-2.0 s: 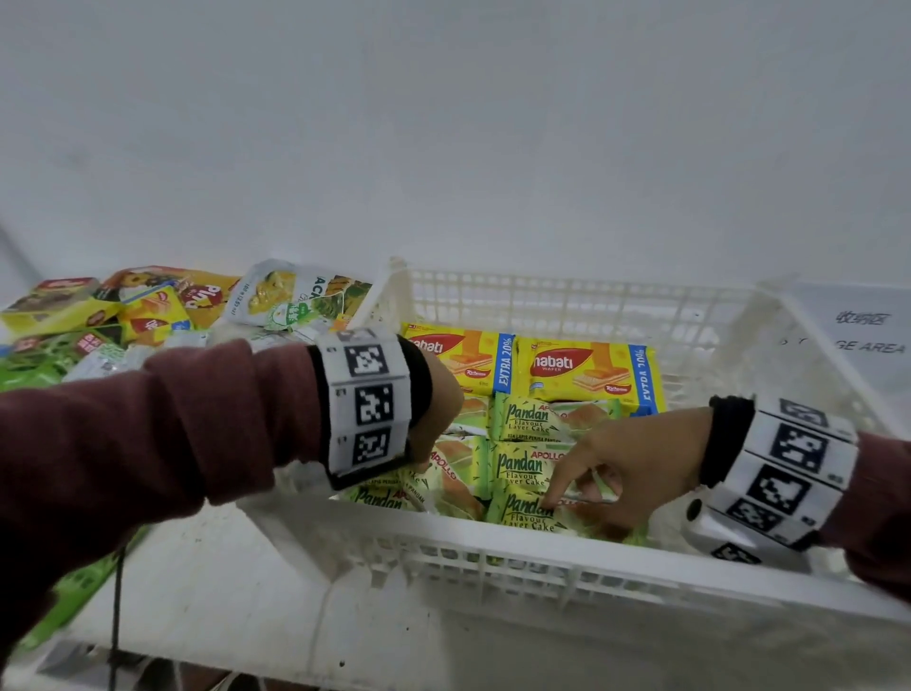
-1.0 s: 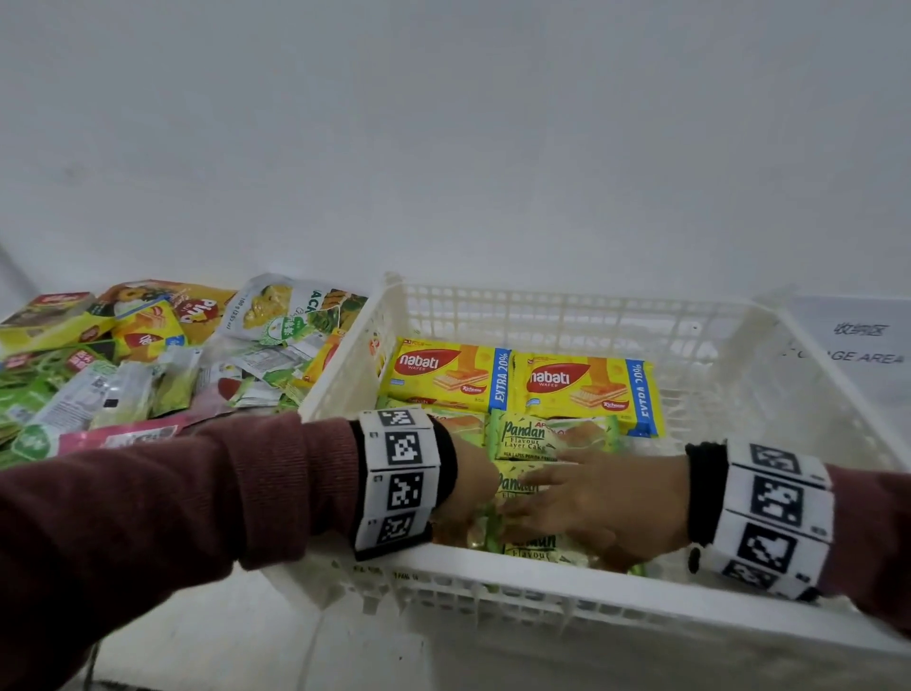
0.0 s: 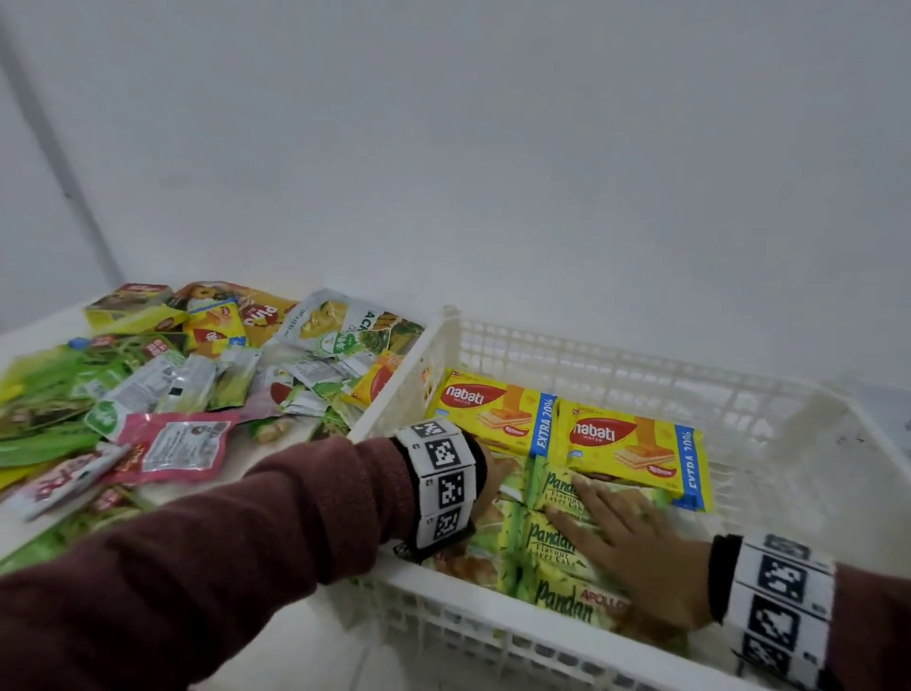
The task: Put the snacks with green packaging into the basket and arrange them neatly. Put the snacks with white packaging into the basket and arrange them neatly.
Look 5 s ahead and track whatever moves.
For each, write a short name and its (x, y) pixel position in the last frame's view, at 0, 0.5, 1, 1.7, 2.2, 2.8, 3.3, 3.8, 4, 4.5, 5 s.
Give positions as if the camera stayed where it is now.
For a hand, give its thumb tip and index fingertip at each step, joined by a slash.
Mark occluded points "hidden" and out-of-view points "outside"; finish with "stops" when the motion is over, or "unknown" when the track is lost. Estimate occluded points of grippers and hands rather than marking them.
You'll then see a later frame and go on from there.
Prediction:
white and green seaweed pouch: (135, 392) (135, 392) (142, 385) (151, 377) (132, 339) (206, 343) (230, 357) (272, 373) (275, 371) (255, 282) (149, 195)
white and green seaweed pouch: hidden hidden hidden hidden hidden hidden hidden hidden hidden (271, 305) (158, 238)
white and green seaweed pouch: (356, 342) (356, 342) (356, 342) (339, 342) (343, 341) (374, 340) (363, 356) (358, 357) (357, 356) (358, 288) (368, 226)
white and green seaweed pouch: hidden hidden hidden hidden hidden hidden hidden hidden hidden (345, 302) (314, 246)
left hand: (467, 524)/(509, 455) (534, 428)/(535, 378) (193, 269)/(219, 245) (153, 396)/(157, 353) (154, 331)/(119, 335) (226, 341)/(220, 350) (229, 366)/(238, 357) (274, 378)/(286, 354) (277, 374)/(295, 341) (269, 286)/(258, 277) (197, 197)/(175, 199)

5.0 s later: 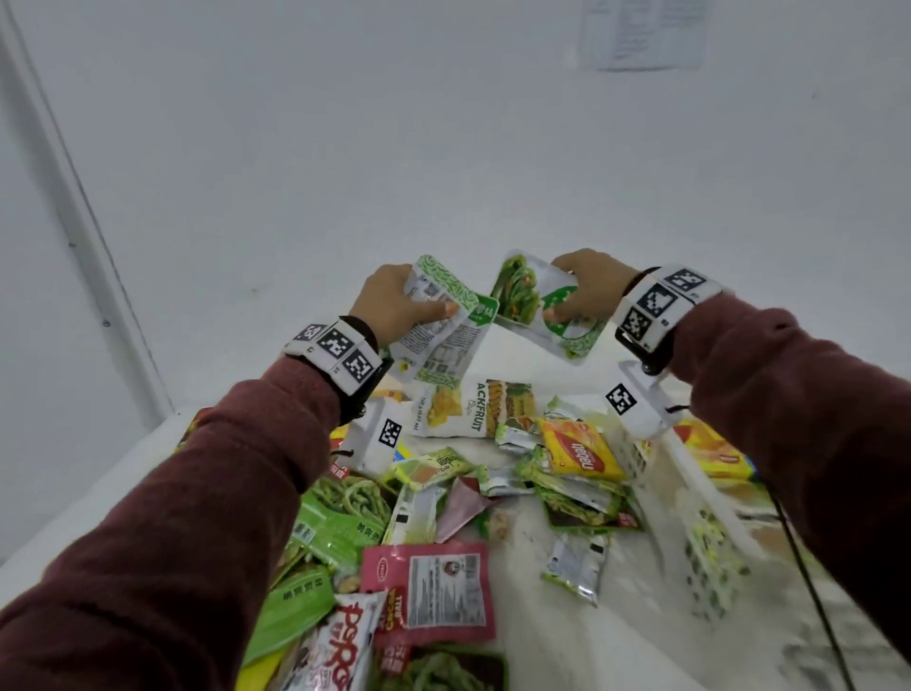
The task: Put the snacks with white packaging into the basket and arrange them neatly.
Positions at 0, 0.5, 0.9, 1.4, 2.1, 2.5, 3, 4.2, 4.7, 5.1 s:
white and green seaweed pouch: (430, 306) (656, 303) (828, 372) (758, 460) (848, 411) (861, 418) (874, 406) outside outside outside
white and green seaweed pouch: (455, 346) (714, 372) (872, 433) (779, 516) (808, 516) stops
white and green seaweed pouch: (544, 302) (817, 328) outside outside outside outside outside outside stops
white and green seaweed pouch: (561, 328) (827, 359) outside (876, 534) (896, 530) stops
left hand: (470, 301)/(421, 306) (711, 299)/(632, 297) (874, 366)/(811, 340) (785, 463)/(724, 424) (852, 407)/(850, 399) (891, 402)/(856, 380) (892, 394)/(872, 370) outside outside outside/(907, 429)
right hand: (547, 312)/(549, 286) (805, 338)/(805, 310) outside/(901, 393) (894, 492)/(861, 480) outside outside outside outside outside outside

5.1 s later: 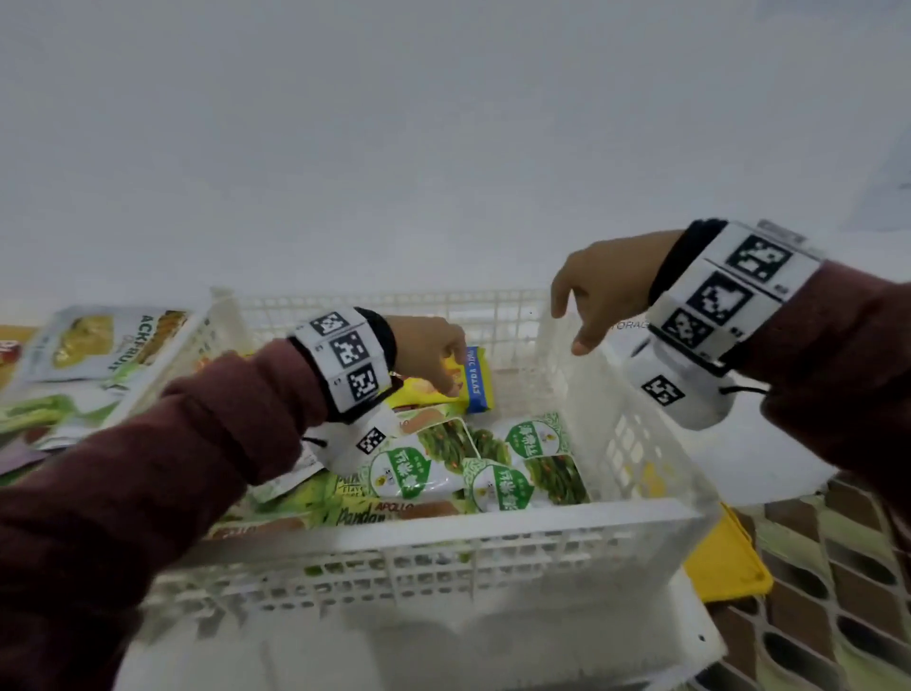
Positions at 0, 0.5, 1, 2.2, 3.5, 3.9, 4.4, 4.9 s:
white and green seaweed pouch: (289, 476) (313, 454) (324, 449) (334, 450) (543, 373) (532, 396) (532, 414) (532, 392)
white and green seaweed pouch: (420, 459) (412, 465) (467, 414) (488, 480) (528, 473) stops
left hand: (463, 390)/(465, 355) (339, 441)/(326, 404) (338, 416)/(345, 409) (348, 460)/(346, 395) (567, 329)/(520, 334) (558, 405)/(505, 372) (547, 379)/(529, 375) (530, 362)/(517, 338)
right hand: (560, 352)/(554, 313) (427, 454)/(420, 420) (472, 382)/(448, 379) (501, 467)/(491, 452) (596, 380)/(622, 353) (599, 379)/(634, 348) stops

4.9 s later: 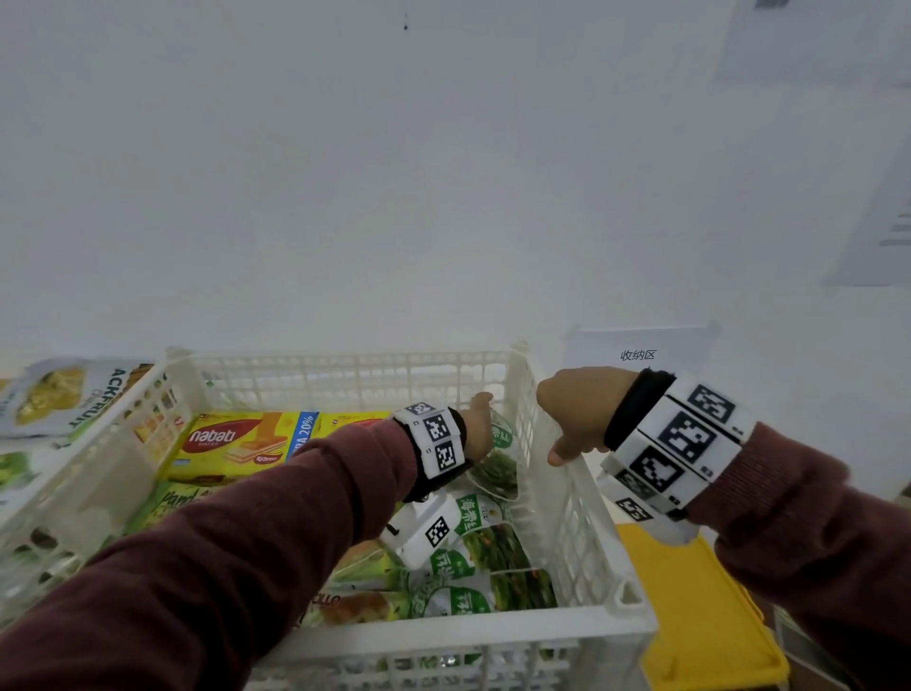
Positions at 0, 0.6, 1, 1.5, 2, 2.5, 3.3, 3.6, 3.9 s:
white and green seaweed pouch: (477, 510) (477, 510) (481, 518) (487, 516) (497, 515) (493, 511) (502, 507) (502, 507) hidden
left hand: (492, 426)/(482, 399) (458, 509)/(443, 514) (452, 503)/(449, 510) (470, 508)/(453, 496) (499, 568)/(524, 522) (489, 518)/(523, 509) (497, 518)/(513, 480) (483, 405)/(489, 369) (172, 331)/(197, 290)
right hand: (545, 453)/(570, 423) (543, 451)/(572, 425) (544, 453)/(573, 429) (545, 452)/(572, 426) (545, 451)/(573, 426) (545, 450)/(572, 426) (549, 457)/(580, 437) (513, 413)/(536, 393) (203, 376)/(217, 350)

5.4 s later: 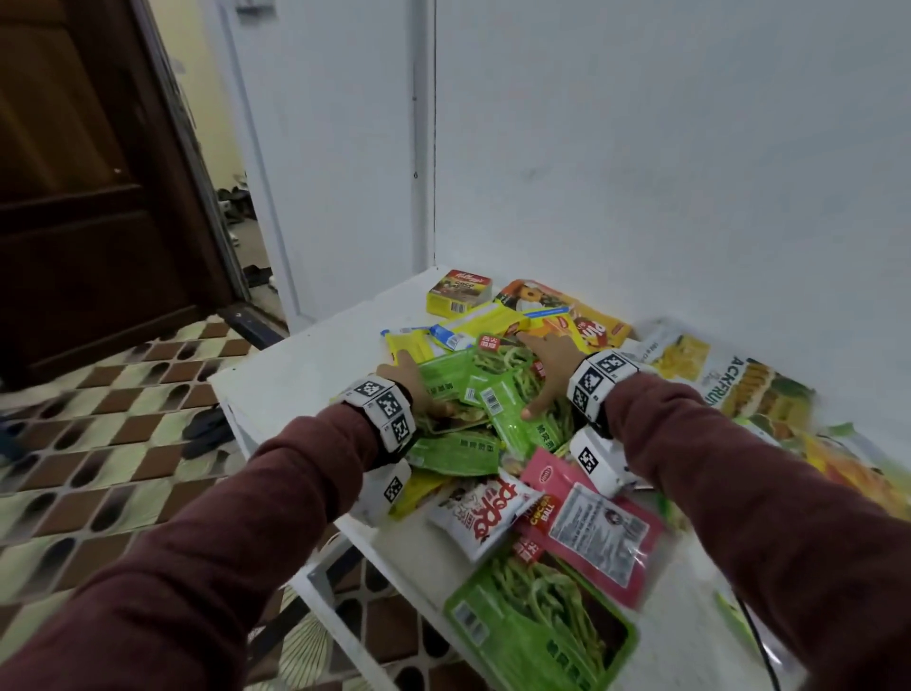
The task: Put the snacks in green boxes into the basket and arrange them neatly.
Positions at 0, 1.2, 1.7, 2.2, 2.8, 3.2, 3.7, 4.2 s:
bunch of green vegetable snack packs: (453, 410) (462, 361) (486, 378) (494, 527) (491, 439) (443, 351) (370, 398) (391, 407)
bunch of green vegetable snack packs: (520, 396) (578, 317) (612, 493) (576, 660) (625, 528) (603, 416) (430, 446) (448, 452)
left hand: (452, 404)/(394, 356) (441, 349)/(451, 329) (457, 356)/(484, 345) (489, 495)/(499, 465) (475, 402)/(491, 400) (408, 332)/(430, 332) (365, 384)/(352, 386) (384, 387)/(369, 376)
right hand: (520, 417)/(517, 333) (580, 321)/(589, 309) (596, 502)/(615, 476) (562, 631)/(585, 597) (634, 515)/(658, 454) (619, 408)/(632, 414) (425, 429)/(470, 419) (446, 431)/(489, 398)

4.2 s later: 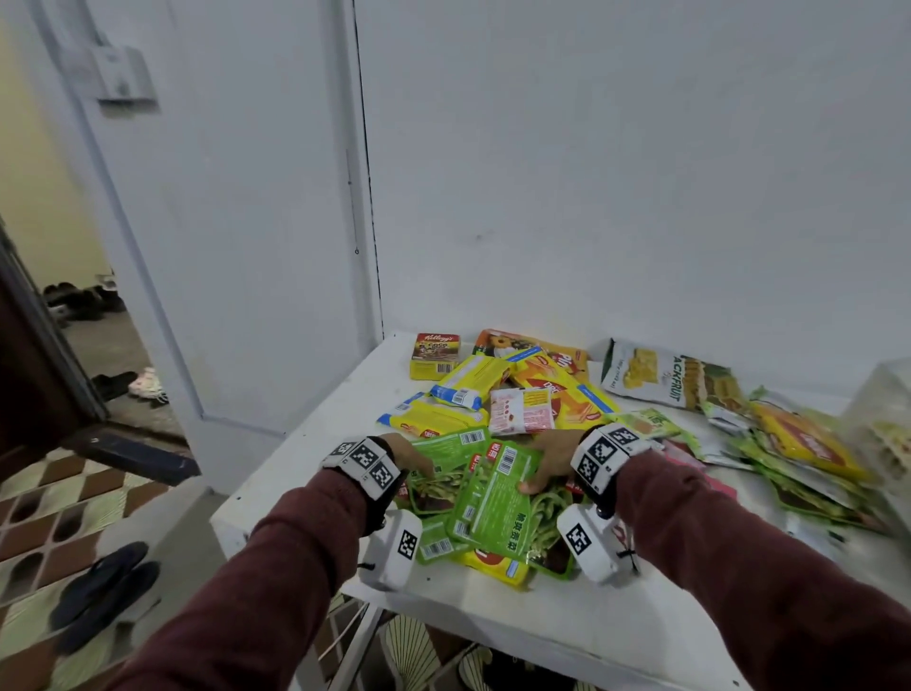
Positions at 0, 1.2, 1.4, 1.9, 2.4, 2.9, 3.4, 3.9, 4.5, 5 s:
bunch of green vegetable snack packs: (441, 482) (453, 430) (466, 408) (866, 367) outside outside outside outside outside outside
bunch of green vegetable snack packs: (515, 506) (587, 403) (616, 373) outside outside outside outside outside outside outside
left hand: (433, 463)/(402, 457) (438, 402)/(425, 396) (447, 382)/(434, 365) (719, 313)/(709, 311) outside outside outside outside outside outside
right hand: (516, 485)/(528, 443) (593, 389)/(605, 372) (624, 355)/(646, 351) outside outside outside outside outside outside outside

